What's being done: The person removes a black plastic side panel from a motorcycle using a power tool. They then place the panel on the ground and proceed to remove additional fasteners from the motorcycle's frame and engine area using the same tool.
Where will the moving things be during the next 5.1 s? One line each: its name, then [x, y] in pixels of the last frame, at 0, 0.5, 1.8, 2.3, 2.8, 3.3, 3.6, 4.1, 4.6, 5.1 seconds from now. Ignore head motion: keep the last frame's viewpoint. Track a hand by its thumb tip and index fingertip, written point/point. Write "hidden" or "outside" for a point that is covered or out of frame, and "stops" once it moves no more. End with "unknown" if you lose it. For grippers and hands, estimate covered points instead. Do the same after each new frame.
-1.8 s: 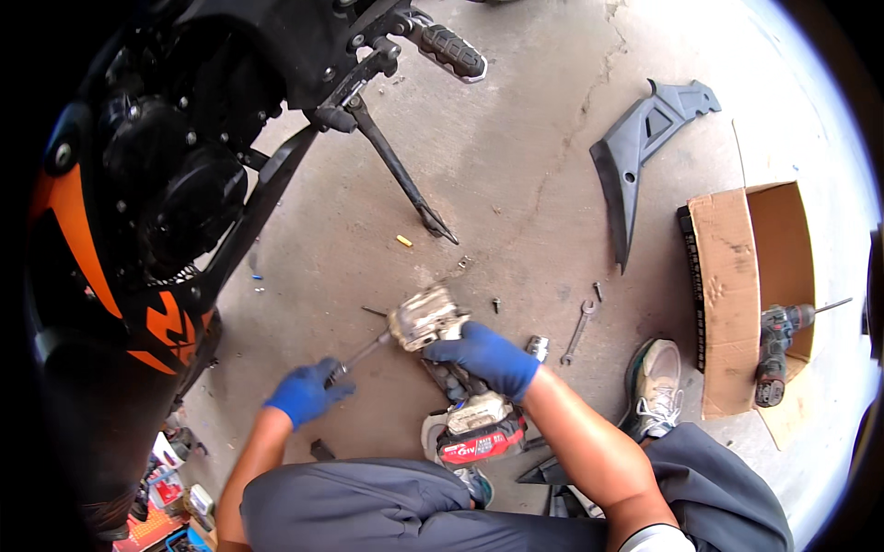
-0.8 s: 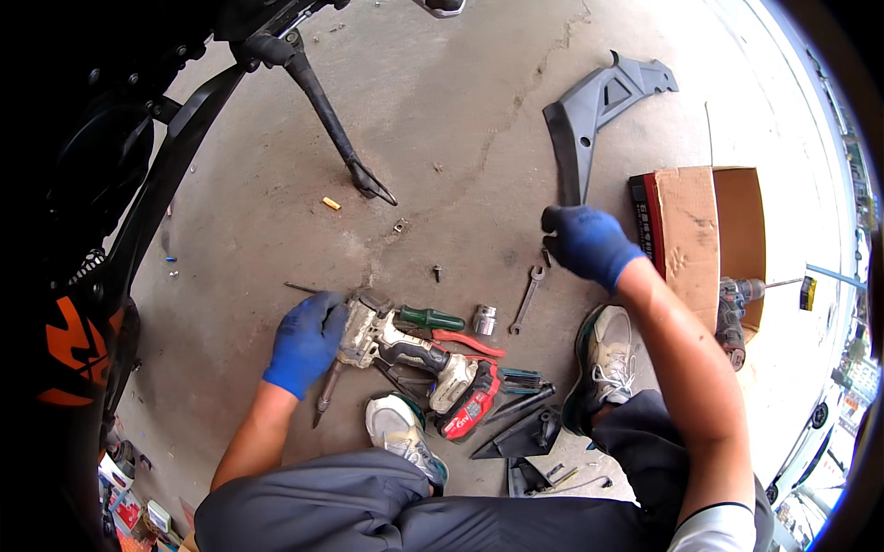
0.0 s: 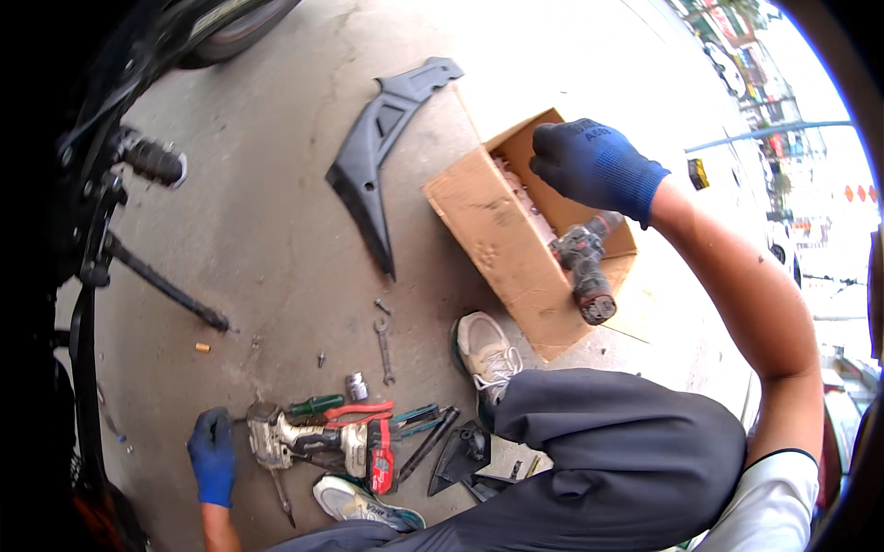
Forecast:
left hand: [222, 422]/[223, 418] [218, 397]/[214, 387] [286, 389]/[280, 381] [290, 389]/[282, 382] [284, 387]/[275, 379] [291, 386]/[284, 380] [292, 383]/[285, 374] stops
right hand: [540, 160]/[552, 155] [523, 166]/[512, 166] [500, 175]/[495, 175] [502, 175]/[492, 169] [517, 183]/[511, 178] [501, 182]/[500, 184] [553, 158]/[550, 170] [534, 190]/[525, 184] [525, 200]/[516, 198] [543, 239]/[538, 242]

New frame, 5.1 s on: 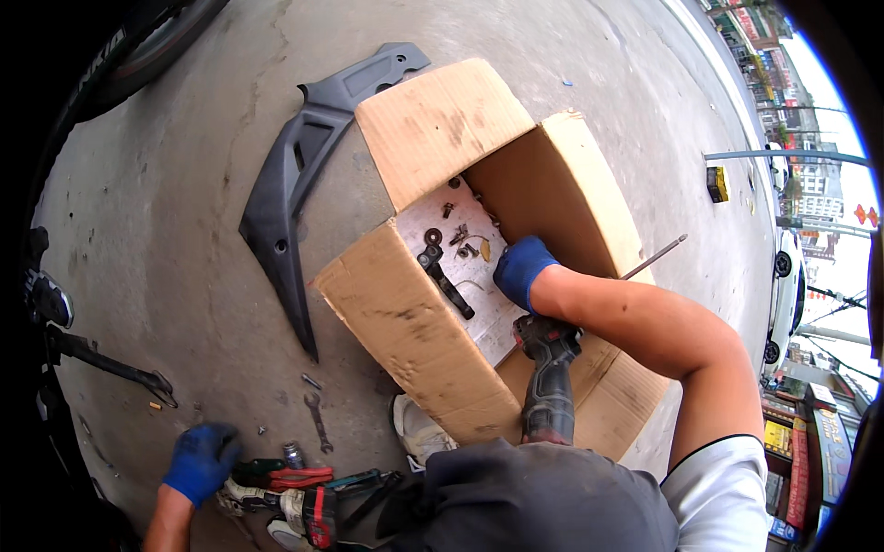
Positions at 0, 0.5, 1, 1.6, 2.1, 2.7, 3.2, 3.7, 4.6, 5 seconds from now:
cordless impact wrench with red battery: [271, 500] [271, 500] [271, 500] [271, 500] [271, 500] [271, 500] [271, 500] [259, 489] outside outside
black plastic side panel: [278, 196] [278, 196] [278, 196] [278, 196] [278, 196] [278, 196] [304, 181] [199, 222] [183, 333] [115, 327]
left hand: [235, 449]/[229, 436] [242, 452]/[236, 438] [231, 441]/[233, 430] [282, 431]/[298, 417] [266, 431]/[276, 435] [179, 502]/[197, 507] [219, 509]/[216, 500] [259, 504]/[253, 507] outside outside
right hand: [520, 284]/[515, 283] [518, 278]/[522, 280] [486, 268]/[504, 268] [286, 414]/[284, 392] [475, 194]/[475, 186] [362, 404]/[355, 384] [304, 284]/[336, 271] [242, 332]/[262, 309] [262, 376]/[297, 355] [613, 457]/[617, 432]

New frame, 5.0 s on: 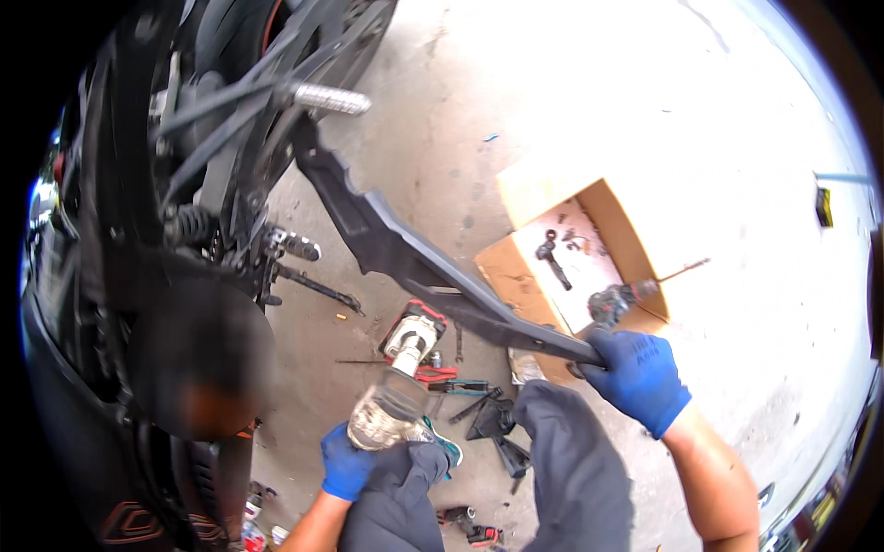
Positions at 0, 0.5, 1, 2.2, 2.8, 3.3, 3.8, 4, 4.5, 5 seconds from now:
cordless impact wrench with red battery: [396, 386] outside hidden hidden hidden hidden hidden hidden hidden hidden
black plastic side panel: [407, 262] [698, 373] [830, 282] hidden hidden outside hidden hidden [40, 252] hidden
left hand: [382, 437]/[371, 429] outside/[353, 548] unknown
right hand: [591, 364]/[598, 353] [661, 522]/[666, 513] [761, 425]/[766, 400] unknown

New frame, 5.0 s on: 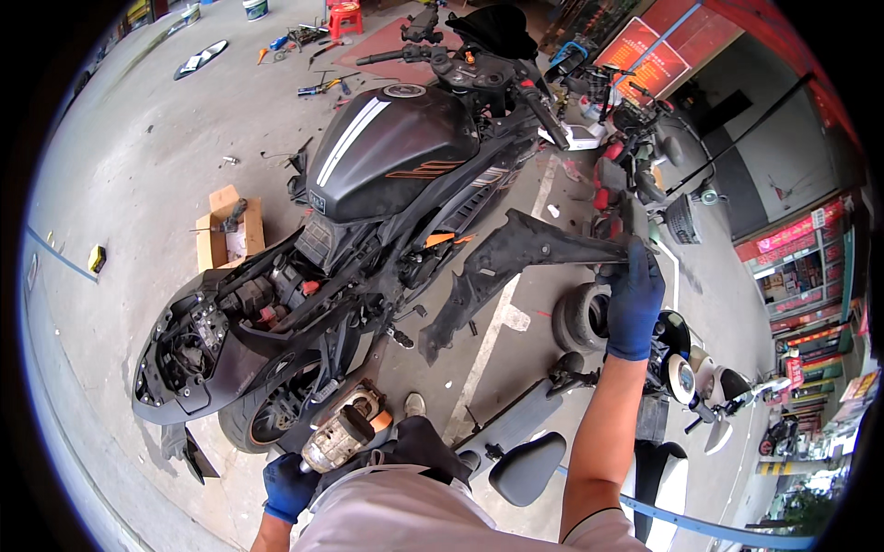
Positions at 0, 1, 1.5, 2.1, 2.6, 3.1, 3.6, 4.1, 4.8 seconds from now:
cordless impact wrench with red battery: [345, 431] [255, 478] [256, 479] [262, 473] [253, 462] [257, 455] [258, 461] [246, 461] [258, 461]
black plastic side panel: [514, 247] [340, 296] [348, 293] [350, 293] [360, 289] [366, 293] [358, 284] stops
left hand: [321, 469]/[309, 467] [255, 516]/[250, 526] [258, 513]/[254, 523] [262, 507]/[255, 513] [251, 496]/[242, 506] [252, 490]/[243, 499] [255, 499]/[249, 504] [241, 500]/[234, 511] [255, 498]/[244, 508]
right hand: [628, 251]/[624, 240] [278, 351]/[286, 337] [302, 319]/[302, 326] [301, 323]/[308, 328] [305, 315]/[309, 314] [304, 300]/[315, 303] [299, 311]/[327, 313] [301, 309]/[320, 313] [295, 314]/[306, 316]

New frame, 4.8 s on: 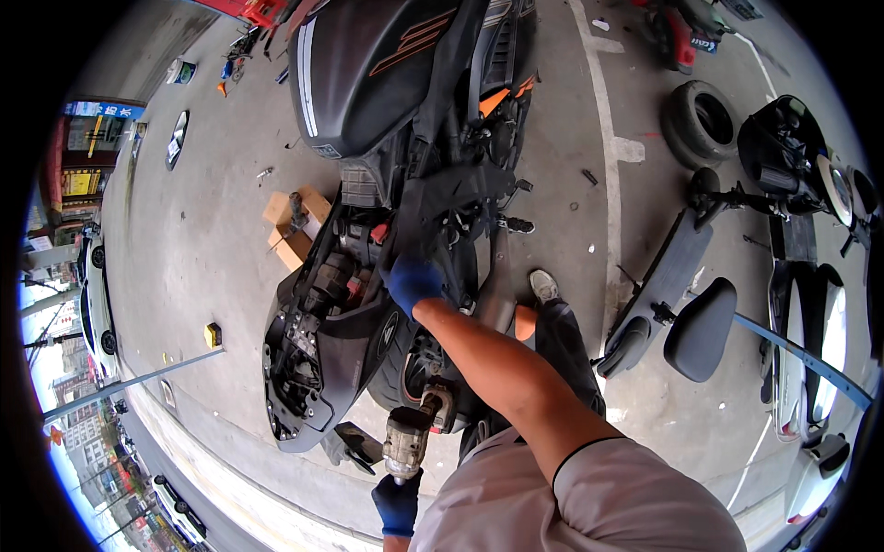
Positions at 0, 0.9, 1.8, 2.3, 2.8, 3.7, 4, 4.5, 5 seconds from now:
cordless impact wrench with red battery: [412, 433] [433, 394] [580, 295] [585, 280] [588, 282] [587, 247] [611, 259] [609, 262] [587, 270]
black plastic side panel: [434, 197] [434, 198] [444, 191] [427, 196] [460, 189] [456, 193] [462, 192] [449, 201] [446, 209]
left hand: [418, 472]/[410, 486] [431, 437]/[421, 448] [415, 193]/[402, 161] [403, 211]/[393, 189] [462, 178]/[462, 158] [462, 186]/[456, 171] [466, 178]/[452, 159] [452, 185]/[448, 167] [454, 193]/[448, 170]
right hand: [386, 266]/[400, 260] [445, 266]/[450, 273] [574, 314]/[569, 283] [577, 288]/[569, 284] [577, 291]/[570, 280] [584, 252]/[578, 256] [614, 261]/[603, 262] [616, 259]/[603, 257] [585, 263]/[582, 268]

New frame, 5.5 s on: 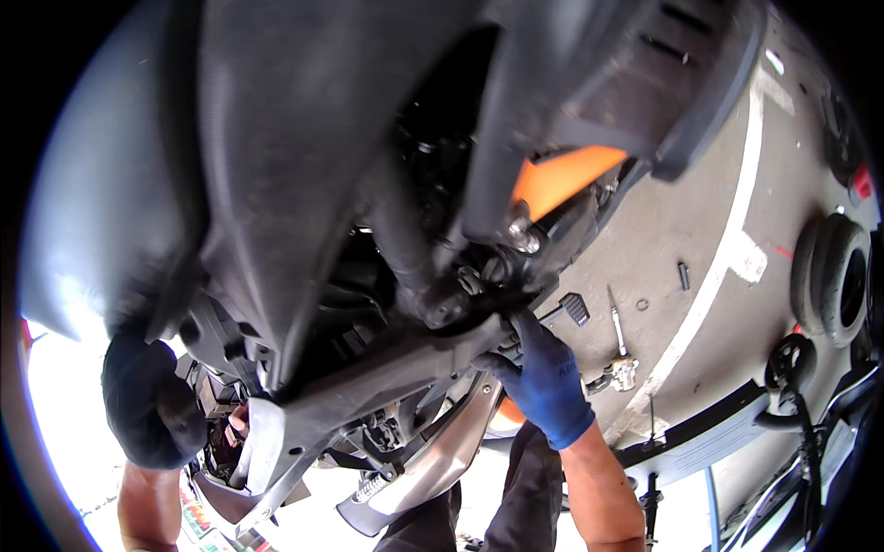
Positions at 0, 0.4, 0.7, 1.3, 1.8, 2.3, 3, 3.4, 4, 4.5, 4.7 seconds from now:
cordless impact wrench with red battery: [612, 377] [612, 377] [612, 377] [612, 377] [612, 377] [607, 379] outside outside outside outside outside
black plastic side panel: [380, 379] [429, 375] [433, 381] [375, 371] [353, 325] stops
small silver screw: hidden hidden hidden hidden hidden hidden hidden [359, 477] [358, 473] [314, 446] [317, 446]
left hand: [178, 386]/[183, 376] [316, 343]/[285, 355] [320, 343]/[297, 351] [288, 330]/[273, 329] [208, 341]/[209, 321] [476, 523]/[474, 524] [346, 470]/[363, 444] [335, 471]/[357, 444] [329, 464]/[351, 446] [316, 469]/[335, 440] [319, 470]/[332, 435]
right hand: [480, 360]/[510, 304] [496, 361]/[525, 321] [491, 365]/[518, 323] [481, 341]/[523, 290] [500, 355]/[486, 342] [608, 370]/[605, 370] [543, 543]/[555, 527] [520, 548]/[534, 533] outside/[536, 539] [511, 551]/[525, 536] [511, 548]/[525, 534]

